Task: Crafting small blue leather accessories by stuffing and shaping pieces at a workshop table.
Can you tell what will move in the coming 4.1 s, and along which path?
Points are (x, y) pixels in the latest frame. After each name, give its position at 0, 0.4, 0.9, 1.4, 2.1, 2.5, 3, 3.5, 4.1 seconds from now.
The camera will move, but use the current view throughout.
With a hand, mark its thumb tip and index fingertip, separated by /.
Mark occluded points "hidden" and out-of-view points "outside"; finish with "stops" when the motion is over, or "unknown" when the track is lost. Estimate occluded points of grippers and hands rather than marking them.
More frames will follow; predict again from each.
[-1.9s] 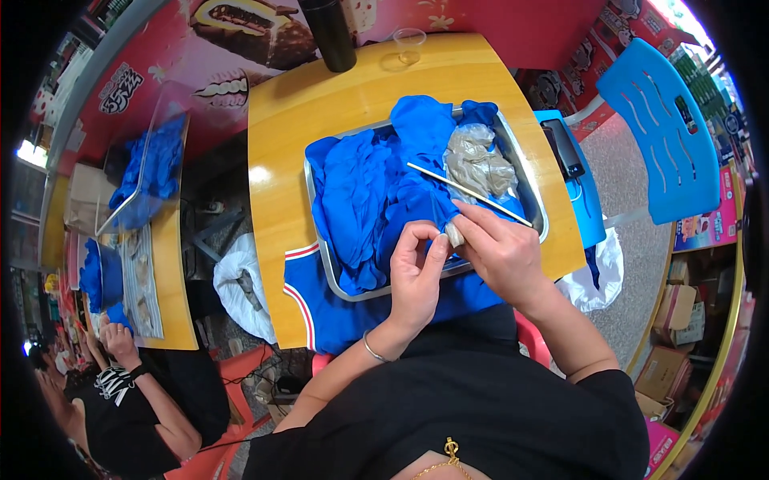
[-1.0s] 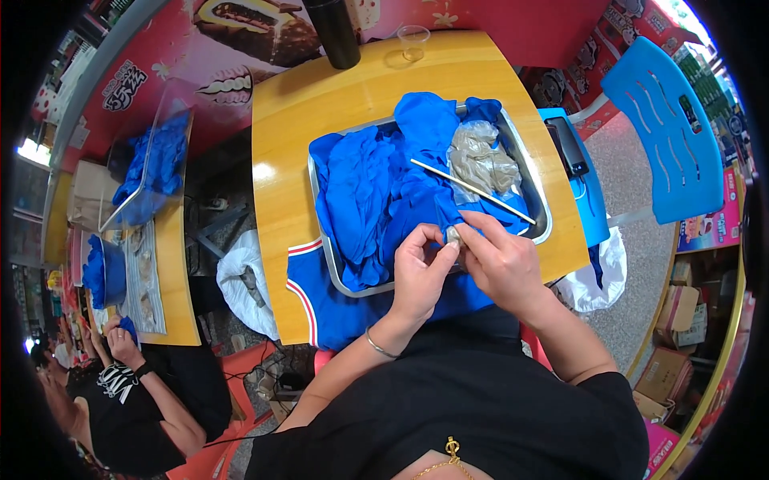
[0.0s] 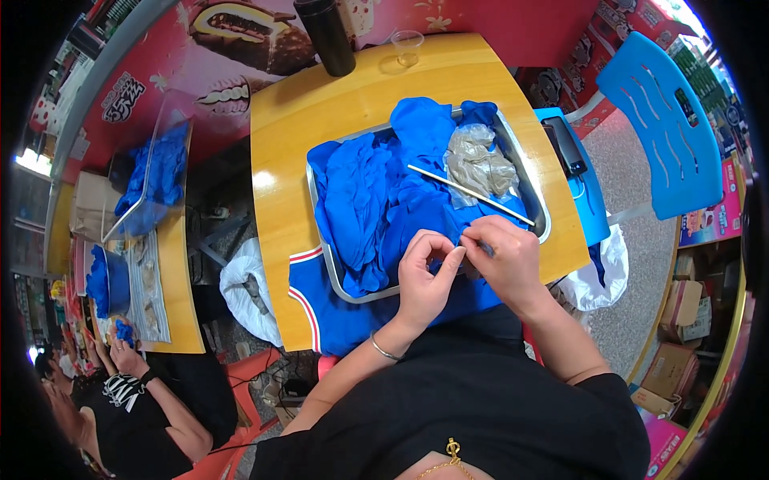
small blue fabric pouch: (440, 250) (444, 227) (458, 248) (457, 255) (464, 269) (457, 263) (458, 256) (464, 252) (456, 268)
small plastic packet of beige filling: (469, 262) (469, 259) (473, 277) (473, 282) (489, 294) (485, 293) (489, 260) (499, 239) (485, 255)
left hand: (464, 247)/(455, 248) (459, 245)/(453, 244) (459, 259)/(461, 232) (466, 262)/(446, 240) (481, 278)/(463, 249) (474, 267)/(456, 249) (462, 255)/(452, 236) (478, 268)/(464, 236) (485, 282)/(470, 242)
right hand: (471, 238)/(471, 229) (468, 244)/(465, 228) (471, 250)/(462, 237) (470, 257)/(458, 248) (469, 274)/(458, 275) (473, 262)/(458, 259) (476, 265)/(470, 230) (489, 253)/(474, 218) (474, 261)/(456, 237)

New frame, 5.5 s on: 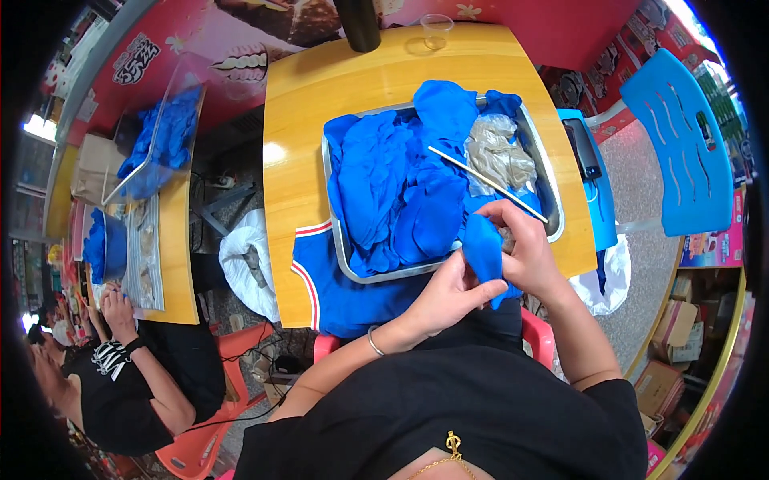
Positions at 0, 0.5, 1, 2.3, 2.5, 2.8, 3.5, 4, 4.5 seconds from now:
small blue fabric pouch: (484, 252) (483, 258) (477, 265) (421, 294) (421, 300) (439, 304) (438, 302) (422, 205) (386, 185)
small plastic packet of beige filling: (507, 241) (509, 246) (500, 253) (448, 278) (443, 279) (443, 285) (452, 278) (447, 187) (389, 163)
left hand: (504, 276)/(499, 257) (479, 250)/(471, 258) (479, 247)/(478, 243) (432, 299)/(431, 258) (428, 302)/(429, 282) (423, 306)/(433, 295) (428, 302)/(430, 294) (410, 200)/(408, 197) (374, 178)/(372, 171)
right hand: (483, 240)/(484, 211) (490, 246)/(492, 228) (484, 253)/(487, 229) (452, 287)/(456, 271) (448, 286)/(455, 272) (450, 289)/(453, 277) (455, 293)/(461, 270) (456, 192)/(463, 174) (406, 159)/(387, 149)

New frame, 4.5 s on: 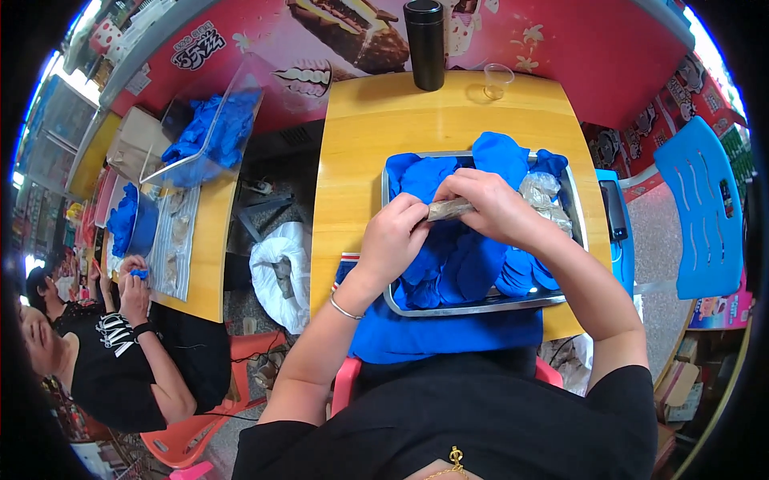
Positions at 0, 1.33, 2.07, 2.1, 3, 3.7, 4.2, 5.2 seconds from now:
right hand: (465, 207)/(450, 196) (465, 205)/(458, 194) (456, 208)/(454, 197) (456, 209)/(453, 195) (464, 218)/(449, 208) (453, 214)/(455, 212) (462, 213)/(449, 202) (458, 229)/(457, 223)

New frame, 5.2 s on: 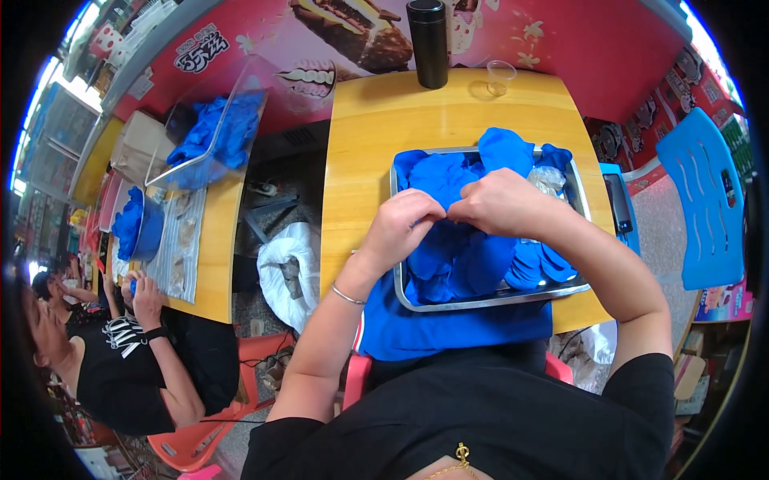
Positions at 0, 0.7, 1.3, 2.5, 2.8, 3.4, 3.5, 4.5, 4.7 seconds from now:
small blue fabric pouch: (451, 230) (439, 229) (437, 233) (421, 230) (410, 220) (420, 229) (418, 230) (419, 226) (411, 229)
small plastic packet of beige filling: hidden (443, 207) (443, 213) (437, 223) (437, 227) (436, 240) (435, 246) (430, 226) (426, 224)
left hand: (439, 216)/(441, 214) (427, 211)/(427, 206) (431, 214)/(425, 214) (410, 209)/(394, 211) (407, 216)/(420, 183) (412, 222)/(435, 195) (404, 221)/(434, 194) (386, 208)/(423, 187) (378, 208)/(418, 191)
right hand: (467, 222)/(466, 217) (453, 208)/(455, 203) (451, 216)/(451, 208) (442, 240)/(432, 217) (449, 238)/(433, 214) (455, 228)/(456, 223) (454, 234)/(454, 229) (436, 225)/(442, 210) (434, 244)/(437, 233)

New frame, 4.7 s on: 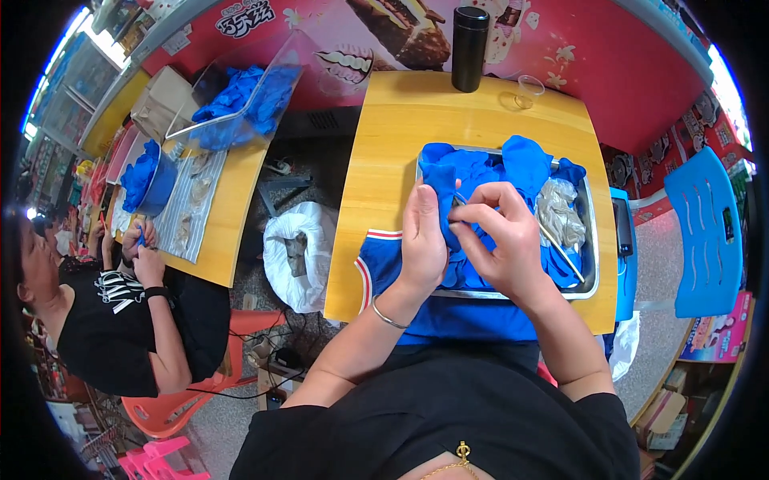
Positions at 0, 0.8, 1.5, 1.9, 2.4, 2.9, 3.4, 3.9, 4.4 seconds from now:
small blue fabric pouch: (443, 206) (448, 212) (439, 210) (445, 214) (476, 268) (476, 298) (470, 260) (474, 228) (468, 229)
left hand: (415, 182)/(452, 174) (427, 192)/(452, 192) (420, 197)/(443, 195) (435, 193)/(452, 189) (474, 235)/(487, 234) (462, 252)/(475, 252) (452, 225)/(461, 223) (474, 219)/(475, 213) (418, 201)/(485, 188)
right hand: (464, 223)/(468, 212) (462, 236)/(470, 226) (460, 240)/(455, 216) (461, 241)/(467, 217) (485, 303)/(498, 283) (485, 321)/(502, 307) (485, 267)/(495, 267) (488, 234)/(503, 238) (503, 240)/(512, 233)

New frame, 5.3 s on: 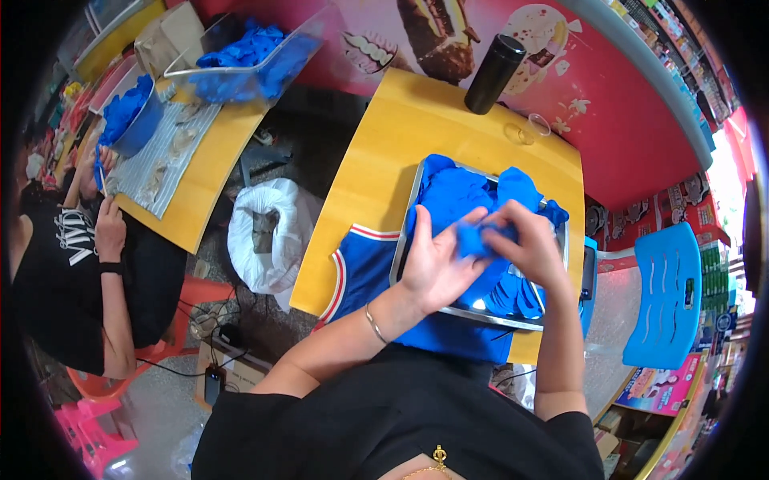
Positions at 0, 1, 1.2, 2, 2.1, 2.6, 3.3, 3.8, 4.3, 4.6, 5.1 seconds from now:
small blue fabric pouch: (473, 241) (483, 246) (498, 252) (488, 251) (484, 249) (492, 257) (458, 251) (457, 245) stops
wooden chopstick: (522, 267) (522, 267) (522, 267) (522, 267) (522, 267) (522, 267) (521, 253) (491, 274) (485, 271) (481, 266) (476, 261)
left hand: (424, 205)/(491, 208) (491, 245)/(486, 240) (487, 240)/(491, 237) (478, 238)/(488, 228) (472, 232)/(483, 231) (479, 246)/(497, 239) (449, 217)/(475, 214) (448, 211)/(468, 199) (447, 212)/(465, 198) (446, 214)/(458, 194) (457, 216)/(463, 193)
right hand: (491, 235)/(506, 225) (500, 253)/(512, 245) (507, 255)/(523, 243) (499, 244)/(516, 235) (494, 249)/(510, 240) (506, 257)/(508, 256) (536, 278)/(541, 271) (519, 297)/(521, 290) (504, 288)/(507, 279) (500, 288)/(500, 274) (496, 290)/(496, 268)

